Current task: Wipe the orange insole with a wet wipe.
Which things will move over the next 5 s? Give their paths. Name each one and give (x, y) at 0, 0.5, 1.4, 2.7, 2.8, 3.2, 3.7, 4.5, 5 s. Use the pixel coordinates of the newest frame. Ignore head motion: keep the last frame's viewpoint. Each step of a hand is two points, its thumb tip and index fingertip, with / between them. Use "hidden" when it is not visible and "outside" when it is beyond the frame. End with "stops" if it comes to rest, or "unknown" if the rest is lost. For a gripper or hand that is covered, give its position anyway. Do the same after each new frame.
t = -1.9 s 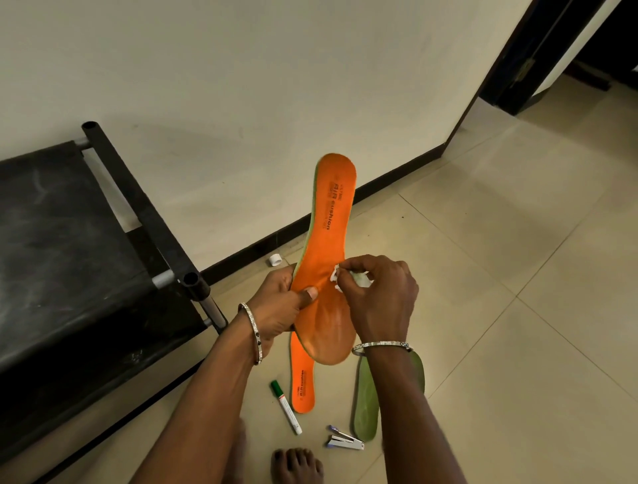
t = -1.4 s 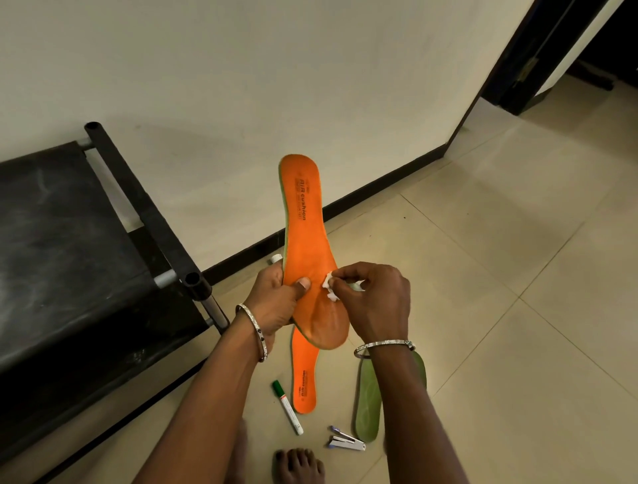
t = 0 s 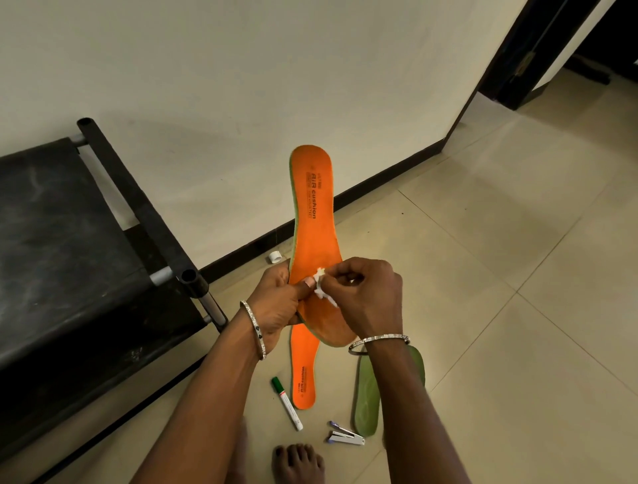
orange insole: (316, 242) (317, 248) (313, 242) (300, 221) (295, 222) (296, 224) (282, 221) (282, 226) (289, 207)
white wet wipe: (322, 283) (324, 294) (323, 283) (333, 270) (324, 272) (338, 271) (336, 276) (340, 278) (331, 267)
left hand: (313, 273)/(320, 264) (315, 275)/(323, 268) (311, 271)/(318, 264) (308, 256)/(304, 243) (303, 256)/(304, 247) (305, 257)/(303, 245) (297, 253)/(287, 238) (307, 253)/(299, 240) (313, 266)/(306, 248)
right hand: (324, 272)/(327, 272) (321, 277)/(324, 277) (323, 272)/(325, 271) (334, 265)/(337, 262) (322, 273)/(324, 266) (340, 269)/(341, 264) (339, 272)/(339, 267) (341, 269)/(345, 266) (335, 264)/(337, 259)

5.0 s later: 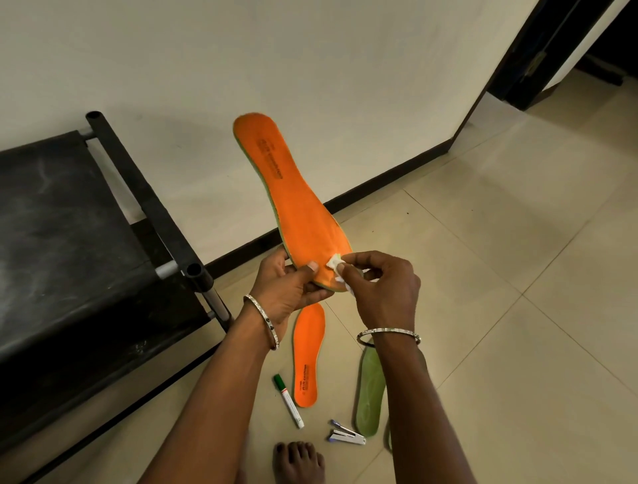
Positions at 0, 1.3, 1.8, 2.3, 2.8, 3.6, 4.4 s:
orange insole: (295, 204) (285, 195) (286, 196) (282, 191) (279, 192) stops
white wet wipe: (337, 265) (338, 274) (334, 275) (342, 276) (343, 277) (318, 270) (332, 271)
left hand: (318, 263)/(312, 245) (313, 260)/(308, 244) (313, 260)/(310, 243) (311, 258)/(304, 239) stops
right hand: (340, 262)/(343, 257) (343, 272)/(337, 265) (340, 274)/(334, 265) (345, 274)/(340, 266) (347, 275)/(342, 267) (323, 274)/(326, 262) (332, 267)/(335, 263)

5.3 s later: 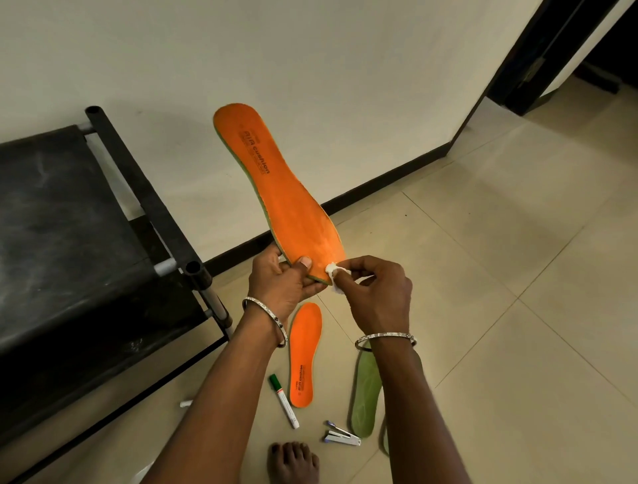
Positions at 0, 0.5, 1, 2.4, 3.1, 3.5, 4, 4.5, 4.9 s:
orange insole: (282, 195) (276, 195) (277, 197) (273, 198) (278, 197) (310, 252) (309, 305) (316, 345) (318, 346)
white wet wipe: (334, 273) (322, 276) (315, 273) (314, 271) (348, 263) (362, 263) (362, 279) (372, 262) (359, 268)
left hand: (308, 260)/(302, 241) (305, 260)/(300, 242) (307, 258)/(302, 244) (305, 257)/(300, 241) (316, 254)/(307, 236) (309, 257)/(304, 291) (320, 245)/(329, 267) (340, 269)/(356, 270) (333, 268)/(352, 269)
right hand: (332, 265)/(336, 265) (320, 271)/(323, 270) (317, 267)/(321, 268) (314, 262)/(319, 265) (350, 254)/(354, 256) (365, 258)/(368, 250) (365, 274)/(359, 265) (375, 257)/(372, 244) (357, 259)/(358, 250)

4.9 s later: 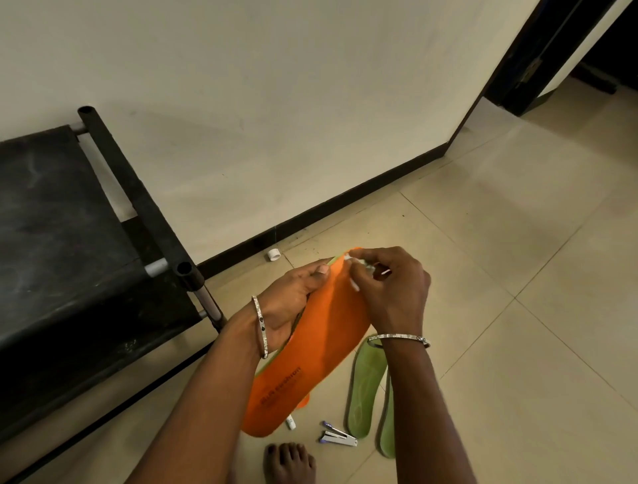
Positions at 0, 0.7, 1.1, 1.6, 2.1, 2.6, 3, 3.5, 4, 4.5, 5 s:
orange insole: (313, 345) (314, 348) (322, 337) (322, 337) (327, 330) (323, 333) (317, 334) (317, 337) (315, 334) stops
white wet wipe: (354, 267) (326, 286) (354, 261) (365, 254) (362, 257) (358, 260) (339, 270) (340, 269) (336, 271) (337, 277) (334, 276)
left hand: (328, 267)/(348, 268) (314, 262)/(335, 274) (324, 262)/(345, 273) (326, 264)/(345, 275) (331, 263)/(351, 265) (333, 264)/(348, 249) (325, 266)/(344, 251) (329, 268)/(348, 253) (324, 264)/(342, 252) stops
right hand: (352, 259)/(353, 249) (321, 273)/(326, 268) (352, 253)/(361, 249) (366, 246)/(375, 247) (365, 246)/(372, 247) (360, 247)/(366, 248) (341, 258)/(345, 257) (343, 256)/(348, 255) (339, 258)/(342, 256) (339, 263)/(343, 263) (335, 263)/(339, 262)

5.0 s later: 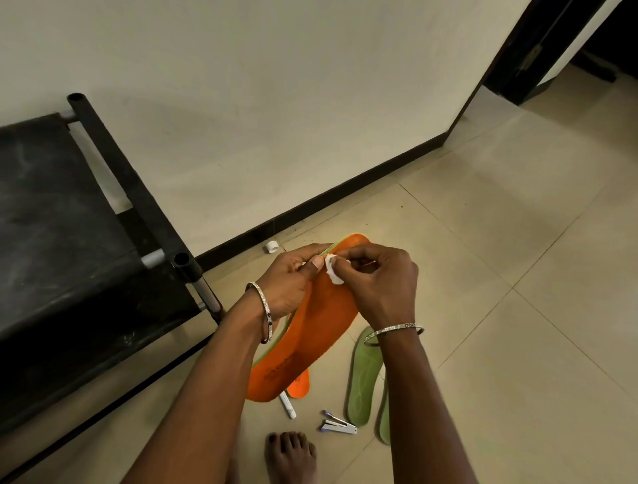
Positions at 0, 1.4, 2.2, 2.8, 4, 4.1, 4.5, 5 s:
orange insole: (313, 323) (311, 321) (320, 321) stops
white wet wipe: (333, 267) (327, 265) (337, 259) (327, 260) (326, 274) (324, 280) (322, 269) (325, 264)
left hand: (322, 253)/(341, 241) (317, 251)/(336, 240) (321, 249)/(340, 243) (318, 256)/(340, 257) (312, 255)/(334, 250) (311, 256)/(335, 252) (313, 257)/(338, 258) (306, 252)/(333, 251)
right hand: (335, 254)/(338, 252) (330, 251)/(334, 248) (340, 246)/(348, 242) (329, 249)/(334, 246) (324, 258)/(325, 252) (321, 265)/(323, 259) (321, 256)/(323, 249) (321, 254)/(323, 250)

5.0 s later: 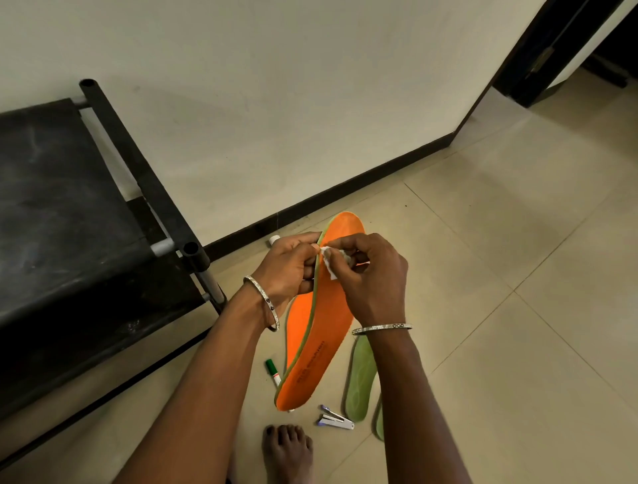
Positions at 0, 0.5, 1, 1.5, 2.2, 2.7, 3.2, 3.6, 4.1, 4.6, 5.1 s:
white wet wipe: (331, 259) (330, 259) (328, 259) (334, 259) (324, 267) (360, 253) (352, 248) (334, 259) (327, 264) (323, 269) (342, 246)
left hand: (312, 247)/(340, 246) (312, 247)/(336, 245) (313, 250)/(338, 246) (316, 255)/(342, 249) (319, 258)/(341, 249) (321, 249)/(343, 240) (325, 243)/(344, 238) (319, 243)/(338, 236) (313, 242)/(331, 233) (319, 234)/(333, 246) (333, 242)/(347, 233)
right hand: (328, 249)/(330, 245) (325, 249)/(332, 241) (322, 254)/(335, 244) (327, 251)/(343, 244) (321, 260)/(337, 255) (355, 241)/(374, 239) (352, 236)/(370, 235) (334, 247)/(349, 246) (330, 256)/(344, 252) (319, 260)/(326, 256) (344, 237)/(352, 233)

